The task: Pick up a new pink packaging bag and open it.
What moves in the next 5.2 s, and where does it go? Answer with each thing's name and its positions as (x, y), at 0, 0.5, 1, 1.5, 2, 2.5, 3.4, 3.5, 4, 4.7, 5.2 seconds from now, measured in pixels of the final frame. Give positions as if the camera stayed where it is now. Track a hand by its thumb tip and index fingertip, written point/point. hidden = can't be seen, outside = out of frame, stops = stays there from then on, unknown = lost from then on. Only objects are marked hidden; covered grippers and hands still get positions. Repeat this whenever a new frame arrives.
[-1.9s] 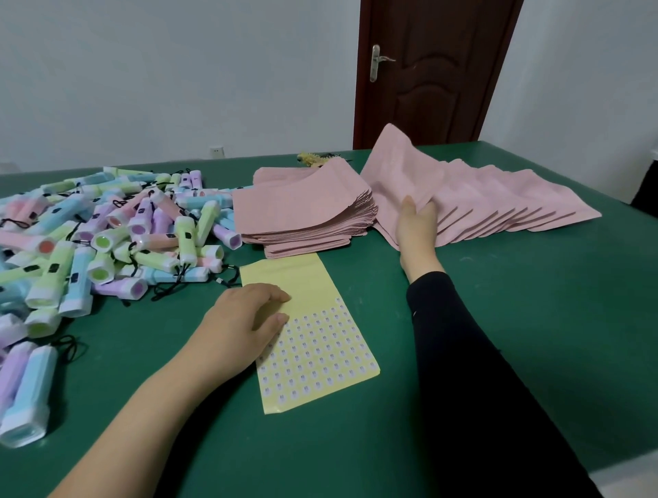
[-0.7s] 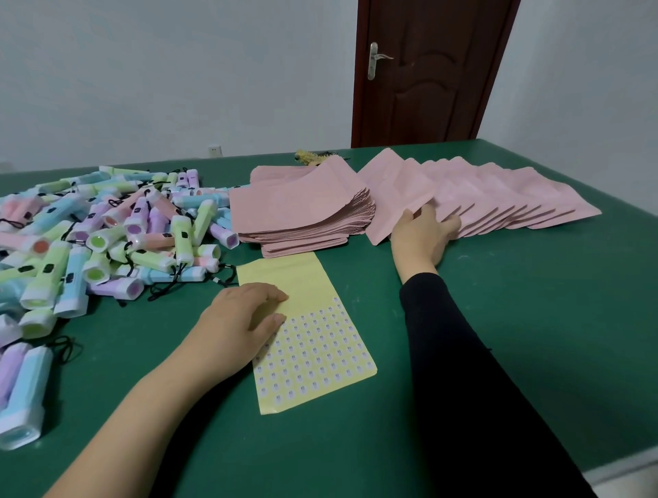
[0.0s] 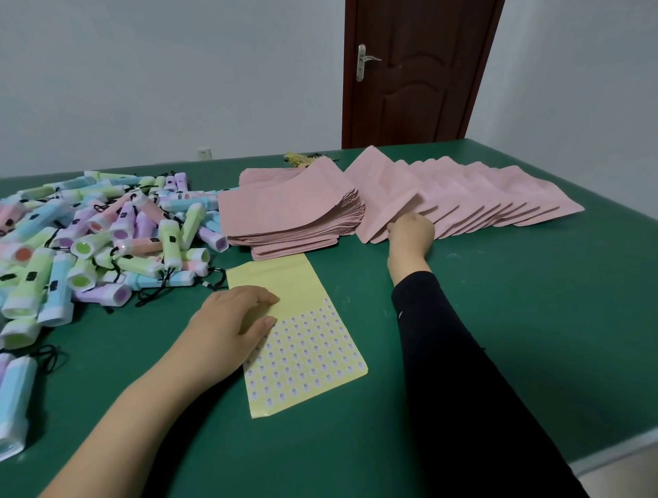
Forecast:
pink zip pouch: (287, 200) (287, 200) (287, 200) (287, 200) (287, 200) (288, 198) (221, 193) (223, 220) (223, 221) (209, 216) (211, 210)
left hand: (270, 313)/(277, 294) (269, 315)/(277, 294) (270, 314)/(278, 294) (276, 314)/(279, 293) (279, 312)/(280, 291) (278, 312)/(281, 290) (160, 238)/(161, 233) (159, 253)/(150, 236) (180, 252)/(138, 228) (198, 250)/(197, 252) (195, 247)/(204, 247)
right hand: (410, 223)/(394, 224) (417, 226)/(426, 214) (407, 222)/(426, 202) (399, 221)/(434, 199) (304, 224)/(279, 182) (300, 230)/(295, 230) (258, 184)/(241, 178) (259, 203)/(245, 197) (221, 236)/(206, 226) (215, 253)/(204, 269) (216, 245)/(217, 264)

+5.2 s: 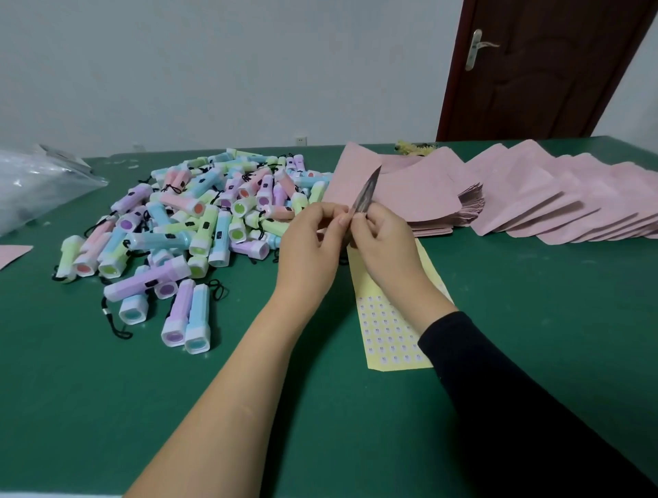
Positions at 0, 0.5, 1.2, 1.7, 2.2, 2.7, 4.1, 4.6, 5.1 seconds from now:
pink zip pouch: (353, 185) (328, 177) (340, 197) (350, 199) (347, 201) (348, 205) (335, 204) (308, 208) (329, 199)
left hand: (341, 215)/(350, 216) (333, 224)/(349, 221) (328, 234)/(316, 251) (328, 226)/(316, 249) (328, 225)/(313, 250) (337, 226)/(329, 253) (334, 211)/(329, 232) (328, 224)/(337, 208) (315, 241)/(302, 169)
right hand: (356, 216)/(352, 233) (347, 226)/(325, 201) (347, 237)/(326, 221) (344, 227)/(325, 215) (348, 228)/(329, 233) (352, 228)/(331, 232) (340, 226)/(326, 195) (344, 239)/(311, 197) (363, 241)/(350, 178)

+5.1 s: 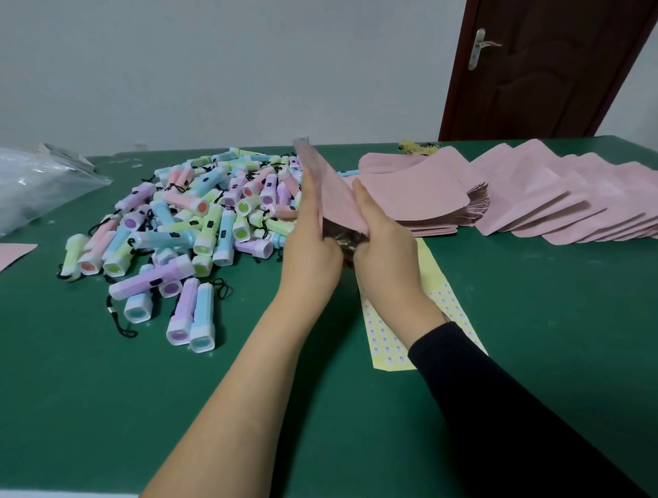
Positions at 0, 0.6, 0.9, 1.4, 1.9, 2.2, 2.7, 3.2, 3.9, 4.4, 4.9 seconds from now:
pink zip pouch: (334, 198) (345, 184) (330, 180) (331, 172) (353, 177) (338, 184) (327, 202) (336, 200) (291, 197) (169, 221) (202, 230)
light blue mini flashlight: (204, 316) (204, 316) (204, 316) (204, 316) (204, 316) (204, 316) (204, 316) (204, 316) (204, 316) (204, 340) (318, 261)
left hand: (320, 240)/(307, 168) (331, 244)/(326, 189) (315, 240)/(328, 179) (326, 234)/(345, 173) (360, 230)/(342, 172) (331, 189)/(363, 212) (315, 191)/(358, 197) (325, 196)/(373, 203) (294, 188)/(323, 190) (98, 201)/(210, 193) (148, 211)/(255, 200)
right hand: (368, 240)/(356, 177) (355, 217)/(345, 224) (351, 234)/(352, 248) (338, 228)/(331, 193) (354, 206)/(335, 214) (343, 200)/(338, 243) (315, 236)/(312, 244) (325, 235)/(317, 221) (315, 234)/(304, 241) (194, 356)/(187, 323) (311, 263)/(300, 252)

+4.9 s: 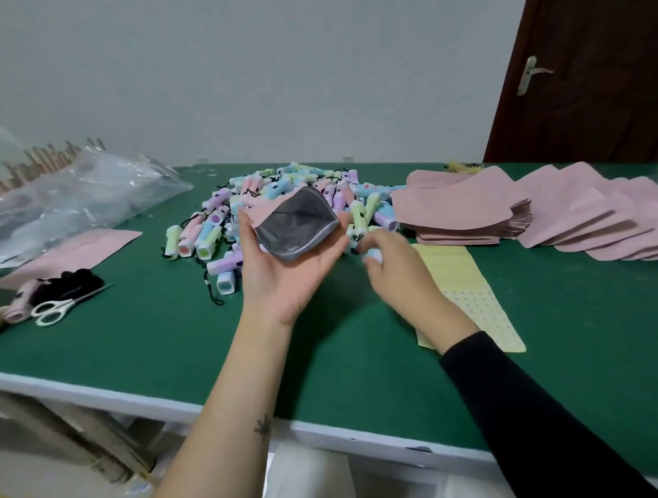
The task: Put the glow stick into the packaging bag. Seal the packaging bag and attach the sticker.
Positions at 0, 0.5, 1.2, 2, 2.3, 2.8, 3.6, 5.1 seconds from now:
pink zip pouch: (291, 220) (376, 183) (389, 195) (413, 178) (417, 185) (404, 196) (394, 222) (387, 229)
light blue mini flashlight: (373, 256) (442, 145) (395, 197) hidden hidden hidden hidden hidden
left hand: (258, 202)/(330, 200) (342, 161)/(402, 170) (361, 180)/(421, 184) (358, 162)/(455, 185) (381, 164)/(380, 175) (377, 210)/(380, 207) (377, 217)/(374, 216) (372, 215)/(372, 213)
right hand: (368, 256)/(359, 247) (463, 148)/(500, 121) (398, 201)/(402, 206) (451, 212)/(432, 220) (453, 199)/(441, 217) (438, 198)/(428, 217) (406, 219)/(400, 225) (396, 237)/(396, 236)

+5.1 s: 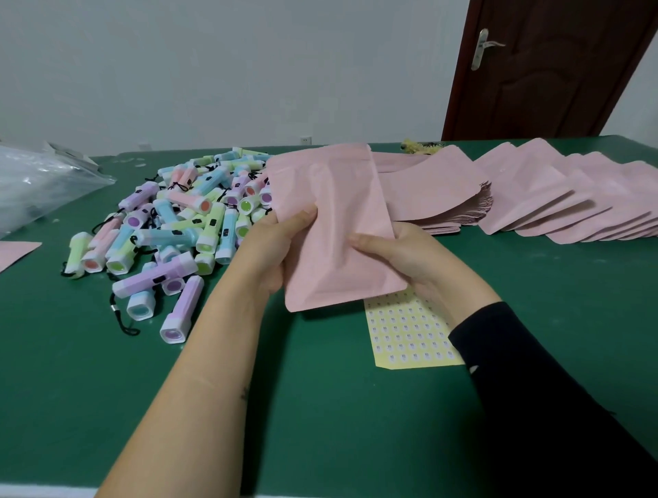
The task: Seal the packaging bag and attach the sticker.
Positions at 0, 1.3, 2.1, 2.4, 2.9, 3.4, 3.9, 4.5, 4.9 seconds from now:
pink zip pouch: (335, 226) (366, 220) (349, 245) (349, 250) (352, 255) (355, 255) (356, 256) (343, 265) (350, 265)
left hand: (317, 211)/(318, 207) (347, 271)/(351, 252) (342, 222)/(334, 214) (342, 230)/(340, 223) (345, 231)/(342, 229) (349, 228)/(341, 219) (349, 227)/(340, 219) (313, 205)/(309, 202) (301, 198)/(299, 218)
right hand: (346, 235)/(346, 233) (382, 201)/(385, 207) (357, 228)/(358, 227) (355, 226)/(357, 226) (351, 232)/(350, 231) (352, 229)/(360, 222) (350, 235)/(353, 233) (339, 237)/(348, 228) (350, 239)/(353, 232)

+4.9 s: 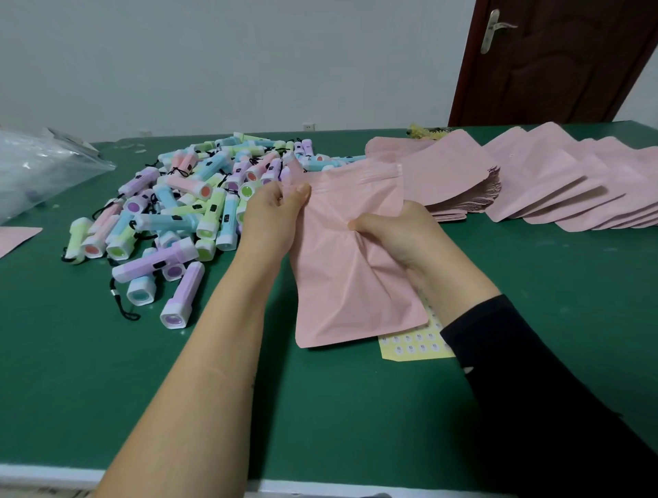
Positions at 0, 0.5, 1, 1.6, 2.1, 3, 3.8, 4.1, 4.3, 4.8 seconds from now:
pink zip pouch: (353, 252) (356, 248) (364, 268) (362, 277) (362, 279) (356, 288) (361, 273) (362, 267) (364, 256) (363, 230)
left hand: (303, 183)/(301, 203) (301, 181)/(296, 202) (328, 213)/(324, 216) (341, 207)/(340, 214) (344, 199)/(345, 207) (348, 194)/(348, 201) (332, 197)/(320, 223) (327, 197)/(299, 226) (319, 192)/(291, 220) (330, 207)/(332, 210)
right hand: (353, 225)/(357, 217) (356, 222)/(365, 217) (352, 246)/(355, 238) (350, 251)/(349, 238) (351, 245)/(353, 241) (347, 253)/(346, 251) (348, 240)/(354, 232) (350, 235)/(357, 229) (361, 226)/(370, 219) (386, 192)/(384, 202)

